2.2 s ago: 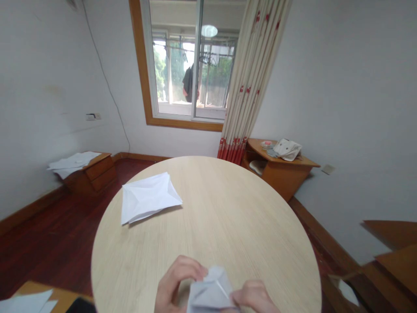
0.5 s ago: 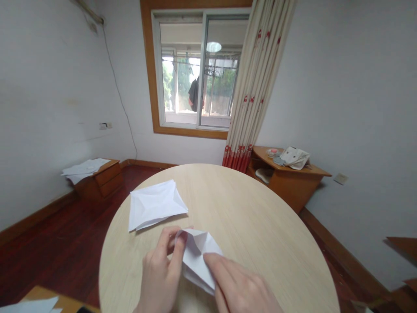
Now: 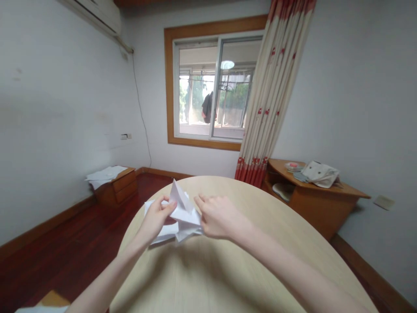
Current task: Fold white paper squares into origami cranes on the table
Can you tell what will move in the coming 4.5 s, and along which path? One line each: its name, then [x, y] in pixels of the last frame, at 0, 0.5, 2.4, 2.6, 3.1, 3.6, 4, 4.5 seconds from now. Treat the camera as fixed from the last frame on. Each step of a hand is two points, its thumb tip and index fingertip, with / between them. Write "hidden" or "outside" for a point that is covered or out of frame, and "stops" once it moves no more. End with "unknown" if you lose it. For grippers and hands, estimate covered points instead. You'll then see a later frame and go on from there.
white paper square: [183, 213] [174, 195] [170, 215] [172, 221] [170, 222] [169, 218] stops
left hand: [180, 201]/[172, 205] [169, 191]/[168, 193] [153, 221]/[151, 202] [160, 226]/[167, 218] [165, 218]/[164, 208] [182, 229]/[185, 208] [216, 279]/[220, 252] [222, 298]/[225, 266]
right hand: [201, 215]/[197, 206] [178, 199]/[183, 196] [184, 206]/[187, 201] [185, 211]/[179, 205] [174, 213]/[174, 205] [230, 236]/[218, 214] [245, 283]/[242, 256] [237, 293]/[236, 265]

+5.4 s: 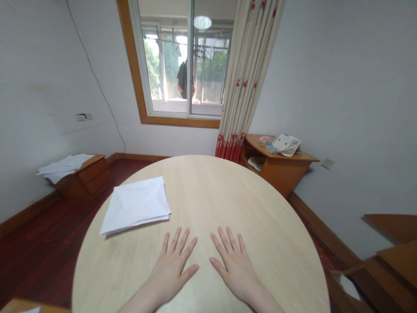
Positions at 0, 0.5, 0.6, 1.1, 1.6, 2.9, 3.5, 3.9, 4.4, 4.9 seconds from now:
white paper square: [137, 203] [137, 203] [137, 203] [137, 203] [137, 202] [141, 201] [148, 195] [185, 202] [205, 221] [206, 223]

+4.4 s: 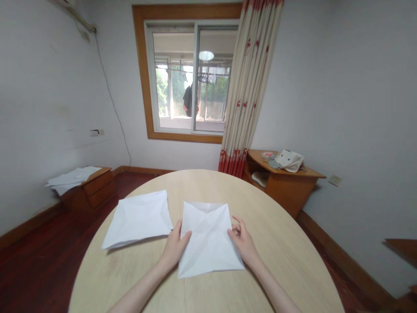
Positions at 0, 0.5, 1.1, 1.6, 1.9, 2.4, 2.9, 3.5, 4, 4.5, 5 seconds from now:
left hand: [190, 231]/[189, 221] [189, 236]/[185, 214] [190, 241]/[199, 240] [201, 276]/[204, 244] [201, 293]/[206, 246] [192, 276]/[205, 250] [193, 252]/[199, 246] [190, 237]/[192, 223] [189, 232]/[191, 217] [195, 238]/[196, 221] [199, 245]/[198, 225]
right hand: [229, 228]/[231, 217] [231, 233]/[227, 223] [229, 239]/[221, 239] [232, 255]/[222, 241] [226, 266]/[219, 240] [232, 293]/[218, 244] [232, 269]/[222, 244] [232, 240]/[227, 224] [229, 233]/[229, 214] [225, 234]/[223, 219] [220, 236]/[218, 220]

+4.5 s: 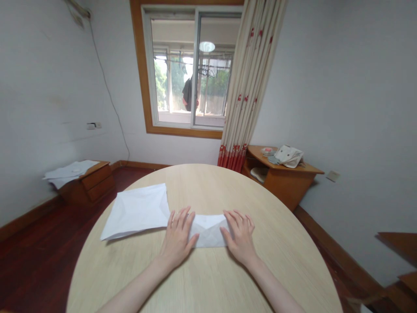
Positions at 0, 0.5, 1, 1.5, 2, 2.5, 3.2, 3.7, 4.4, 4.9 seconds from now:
left hand: [195, 231]/[195, 213] [199, 237]/[198, 217] [201, 242]/[204, 222] [201, 242]/[205, 227] [201, 243]/[204, 226] [198, 246]/[203, 228] [192, 245]/[201, 230] [186, 244]/[199, 231] [184, 226]/[187, 217] [179, 219]/[180, 215]
right hand: [225, 226]/[223, 212] [219, 228]/[218, 213] [210, 237]/[206, 221] [208, 240]/[205, 224] [205, 243]/[204, 224] [210, 245]/[208, 225] [222, 245]/[218, 225] [228, 250]/[225, 226] [230, 249]/[223, 225] [227, 244]/[224, 221]

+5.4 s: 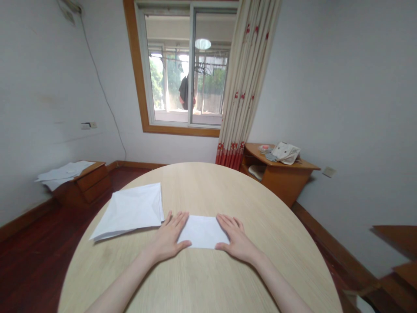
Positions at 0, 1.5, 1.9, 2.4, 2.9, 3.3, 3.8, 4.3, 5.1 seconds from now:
white paper square: [203, 232] [204, 233] [206, 231] [205, 230] [205, 233] [205, 239] [207, 244] stops
left hand: [191, 242]/[190, 215] [194, 250]/[194, 210] [190, 231]/[192, 209] [177, 221]/[184, 205] [193, 245]/[200, 236] [192, 257]/[200, 244] [197, 257]/[204, 239] [205, 268]/[208, 247] [196, 254]/[204, 247]
right hand: [214, 245]/[216, 217] [216, 237]/[215, 210] [221, 227]/[215, 212] [230, 225]/[222, 213] [219, 235]/[214, 234] [217, 246]/[213, 242] [221, 248]/[213, 242] [215, 241]/[207, 233] [210, 236]/[202, 232]

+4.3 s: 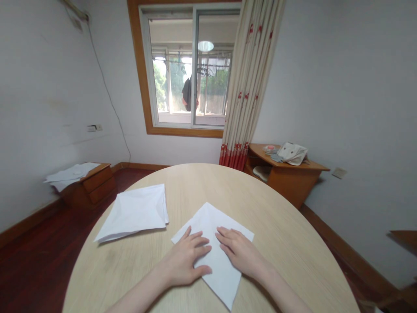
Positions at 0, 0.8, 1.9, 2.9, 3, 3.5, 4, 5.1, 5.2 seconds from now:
white paper square: [214, 248] [212, 248] [210, 248] [210, 244] [210, 244] [210, 238] [213, 241] [209, 239] [210, 239]
left hand: [211, 274]/[214, 251] [201, 259]/[210, 252] [198, 261]/[207, 243] [190, 281]/[207, 245] [190, 276]/[207, 247] [192, 251]/[201, 243] [193, 233]/[199, 220] [203, 241]/[204, 219] [204, 243]/[204, 221]
right hand: [222, 245]/[212, 236] [216, 239]/[207, 235] [220, 254]/[210, 242] [228, 303]/[213, 248] [228, 300]/[213, 249] [232, 270]/[220, 242] [233, 240]/[225, 226] [221, 240]/[213, 225] [219, 242]/[212, 226]

